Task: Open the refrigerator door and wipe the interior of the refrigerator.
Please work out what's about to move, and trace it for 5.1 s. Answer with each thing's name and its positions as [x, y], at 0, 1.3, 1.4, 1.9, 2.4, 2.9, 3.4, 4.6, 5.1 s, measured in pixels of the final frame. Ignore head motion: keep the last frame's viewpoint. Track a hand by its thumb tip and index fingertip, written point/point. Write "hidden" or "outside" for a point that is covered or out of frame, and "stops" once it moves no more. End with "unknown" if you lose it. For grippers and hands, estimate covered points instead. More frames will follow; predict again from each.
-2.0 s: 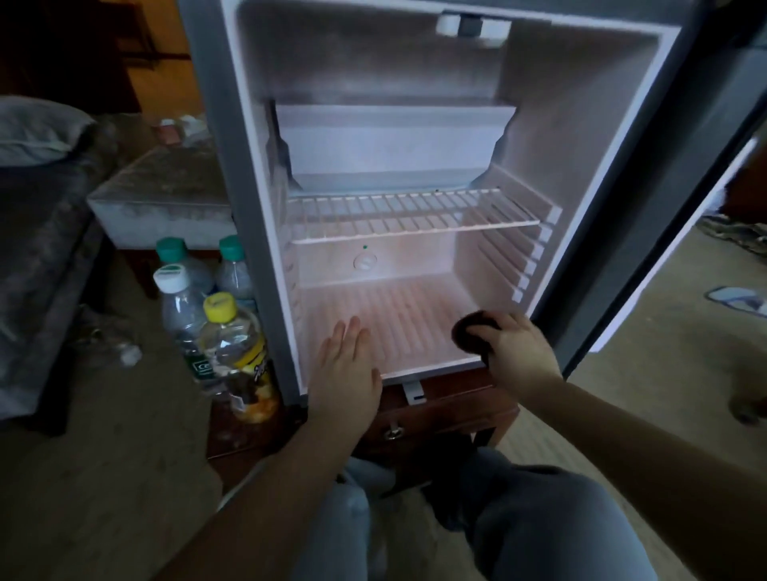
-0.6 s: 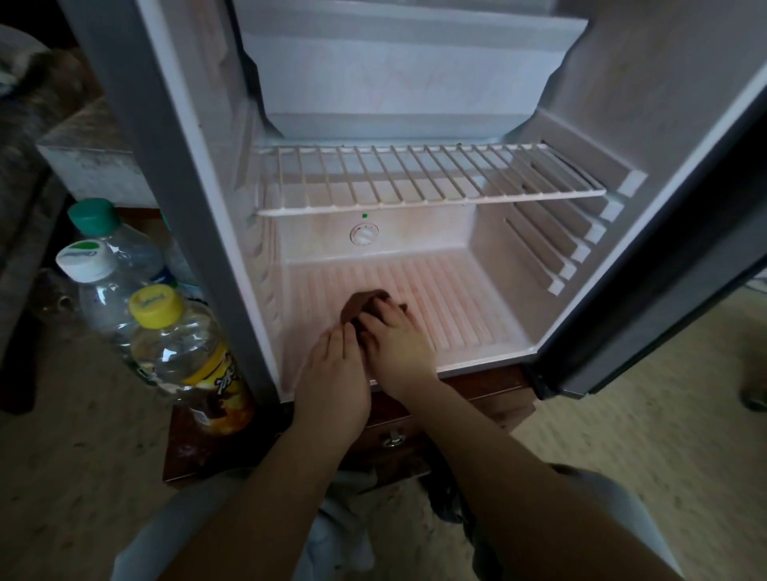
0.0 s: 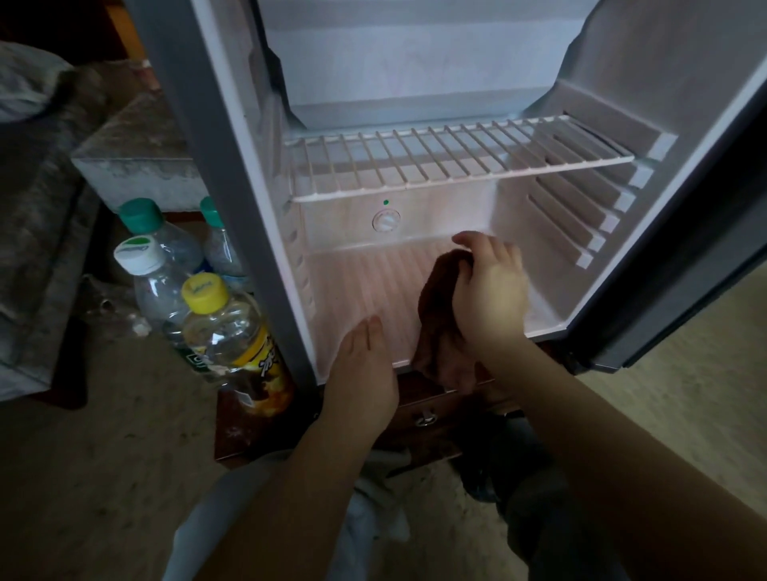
brown cloth: [442, 321] [425, 457] [445, 470] [473, 400] [432, 454] [509, 407] [457, 303] [526, 369] [707, 214]
left hand: [385, 352]/[374, 305] [349, 410]/[352, 376] [360, 416]/[361, 385] [370, 421]/[369, 397] [368, 414]/[373, 393] [370, 405]/[376, 386] [384, 334]/[391, 318] [447, 393]/[448, 380] [483, 397]/[484, 382]
right hand: [468, 263]/[460, 243] [434, 440]/[416, 415] [458, 437]/[458, 419] [479, 381]/[476, 376] [473, 422]/[463, 412] [544, 370]/[531, 363] [478, 238]/[488, 211] [560, 368]/[539, 348] [735, 288]/[681, 248]

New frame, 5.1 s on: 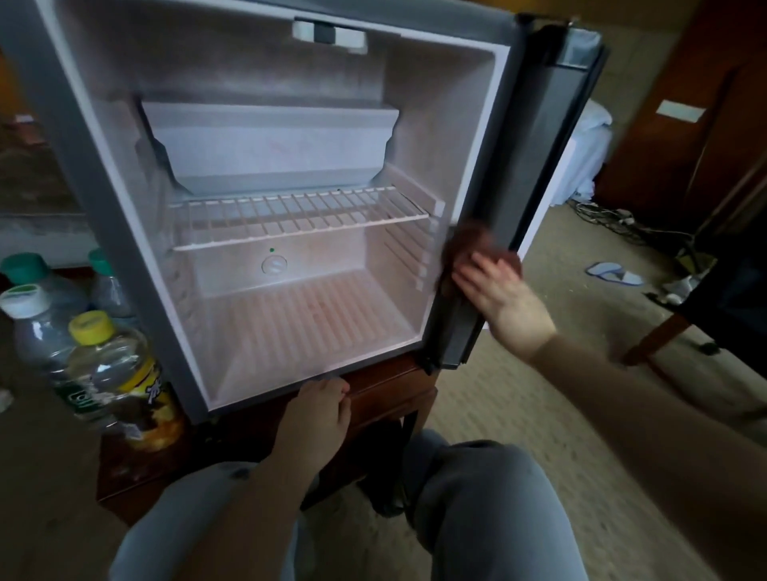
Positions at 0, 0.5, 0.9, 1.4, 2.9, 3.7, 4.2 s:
brown cloth: [470, 249] [430, 347] [525, 84] [509, 141] [121, 224] [130, 302] [177, 404]
left hand: [348, 394]/[351, 384] [357, 362]/[359, 350] [388, 362]/[392, 351] [207, 176]/[232, 155] outside outside outside
right hand: [491, 294]/[462, 271] [452, 361]/[443, 352] [557, 118]/[532, 99] [565, 89]/[502, 49] [10, 45]/outside [65, 166]/[39, 140] [179, 375]/[178, 376]

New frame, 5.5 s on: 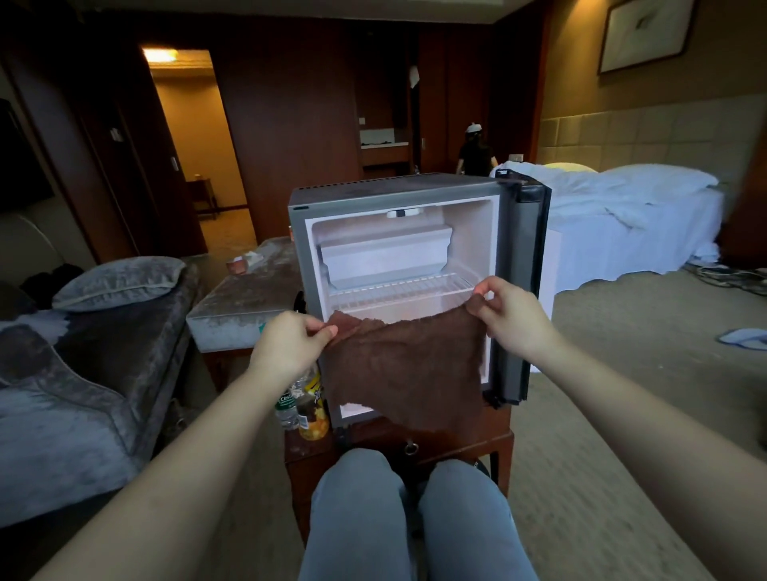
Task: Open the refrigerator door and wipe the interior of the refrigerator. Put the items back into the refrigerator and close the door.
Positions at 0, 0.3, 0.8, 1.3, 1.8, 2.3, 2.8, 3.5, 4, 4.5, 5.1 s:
brown cloth: [410, 365] [417, 359] [414, 360] [412, 387] [397, 378] [404, 383] [366, 406] [443, 409] [408, 379] [267, 411] [122, 350]
left hand: [333, 324]/[327, 349] [333, 324]/[339, 343] [348, 339]/[354, 318] [331, 334]/[333, 337] [316, 334]/[320, 332] [333, 366]/[320, 339] [262, 388]/[278, 370] [409, 364]/[408, 370] [394, 274]/[391, 269] [209, 288]/[215, 318] [28, 279]/[27, 273]
right hand: [468, 299]/[472, 303] [475, 310]/[483, 302] [483, 339]/[477, 310] [496, 333]/[475, 324] [458, 342]/[456, 341] [436, 347]/[441, 333] [424, 410]/[422, 387] [457, 353]/[464, 363] [412, 266]/[394, 282] [255, 324]/[254, 317] [95, 288]/[94, 284]

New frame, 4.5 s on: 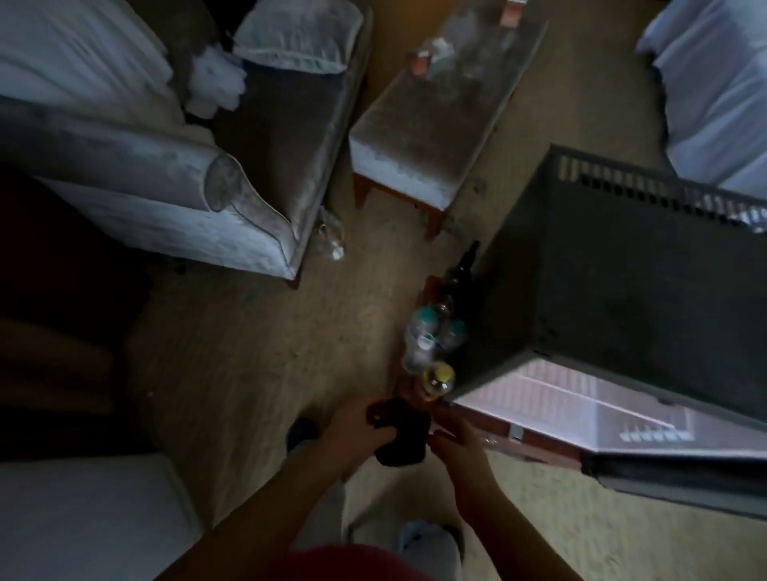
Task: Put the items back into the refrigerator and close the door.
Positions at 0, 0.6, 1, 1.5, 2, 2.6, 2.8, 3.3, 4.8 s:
brown cloth: [401, 431] [307, 281] [332, 203] [398, 145] [414, 142] stops
left hand: [402, 429]/[394, 411] [244, 240]/[242, 225] [300, 127]/[301, 133] [383, 82]/[386, 78] [411, 81]/[411, 88] [434, 70]/[436, 76] [459, 77]/[461, 83] [412, 210]/[413, 221] [518, 483]/[524, 484]
right hand: [426, 440]/[426, 415] [297, 269]/[296, 259] [334, 166]/[336, 167] [411, 100]/[413, 96] [430, 89]/[434, 101] [464, 85]/[467, 92] [476, 107]/[476, 116] [361, 267]/[361, 275] outside

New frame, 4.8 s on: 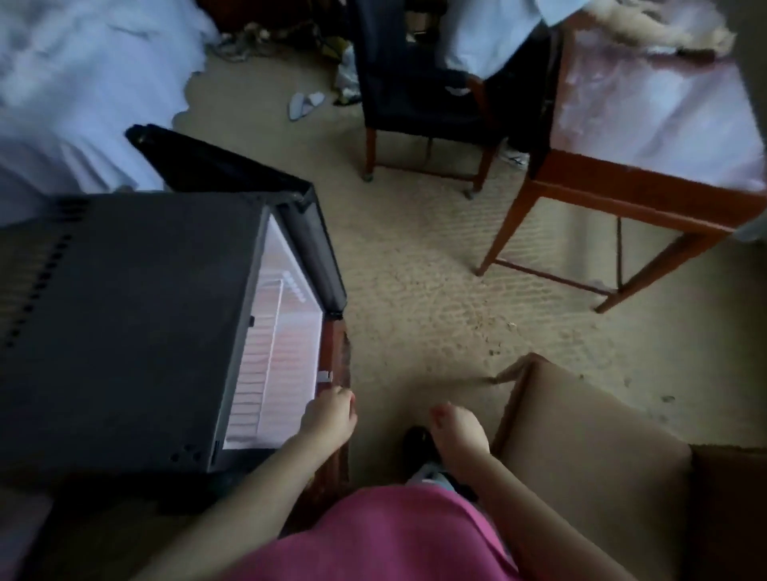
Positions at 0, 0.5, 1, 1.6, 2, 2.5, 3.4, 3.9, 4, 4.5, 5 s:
yellow-capped drink bottle: [286, 483] [286, 483] [286, 483] [286, 483] [286, 483] [298, 480] [354, 422] [299, 403] [281, 406] [241, 419] [250, 418]
white-capped water bottle with green label: [252, 519] [252, 519] [252, 519] [252, 519] [252, 519] [252, 519] [252, 519] [252, 519] [252, 519] [252, 519] [268, 507]
left hand: [354, 406]/[354, 397] [340, 390]/[329, 380] [343, 418]/[330, 412] [416, 443]/[399, 443] [378, 480]/[359, 487] [274, 482]/[255, 494] [330, 426]/[309, 427] [296, 471]/[283, 472] [290, 478]/[280, 477] [265, 515]/[252, 516] [257, 506]/[230, 530]
right hand: [435, 417]/[435, 426] [389, 360]/[383, 360] [354, 383]/[354, 383] [418, 389]/[412, 392] [405, 394]/[399, 397] [325, 429]/[317, 433] [360, 437]/[328, 416] [294, 422]/[280, 397] [273, 426]/[266, 401] [228, 436]/[222, 409] [250, 427]/[228, 385]

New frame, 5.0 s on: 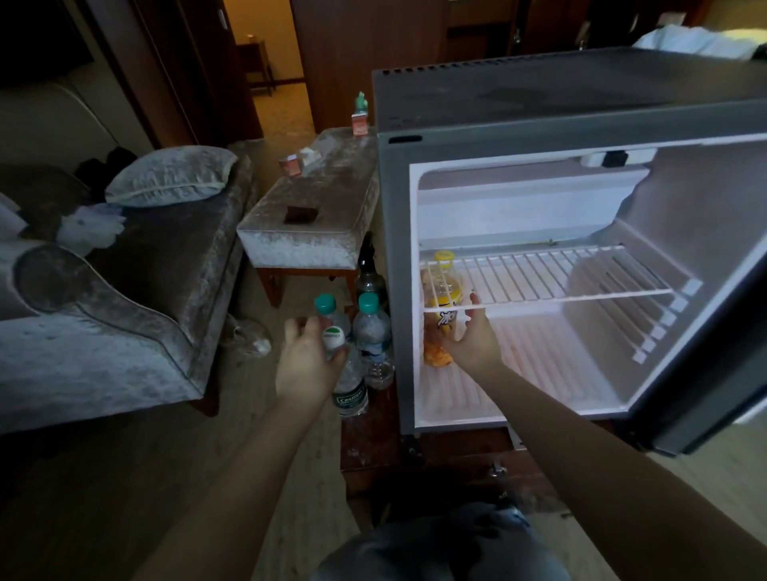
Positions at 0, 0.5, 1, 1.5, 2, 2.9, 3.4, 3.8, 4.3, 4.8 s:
white-capped water bottle with green label: [345, 374] [370, 433] [489, 452] [515, 366] [482, 347] [481, 308] stops
green-capped water bottle with blue label: [330, 315] [330, 315] [330, 315] [330, 315] [330, 315] [339, 341] [336, 357] [321, 465] [514, 484] [563, 375]
left hand: [346, 347]/[325, 323] [359, 368]/[330, 353] [479, 375]/[457, 352] [369, 372]/[372, 375] [334, 384]/[341, 378] [341, 336]/[316, 321] [334, 328]/[311, 313] [338, 385]/[312, 356] [526, 414]/[499, 373] [392, 387]/[396, 391]
right hand: [432, 332]/[474, 296] [450, 420]/[439, 394] [469, 468]/[486, 415] [490, 352]/[527, 344] [466, 325]/[499, 321] [483, 331]/[517, 307] [502, 367]/[515, 337] [481, 413]/[488, 383] [484, 496]/[499, 429] [535, 369]/[558, 365]

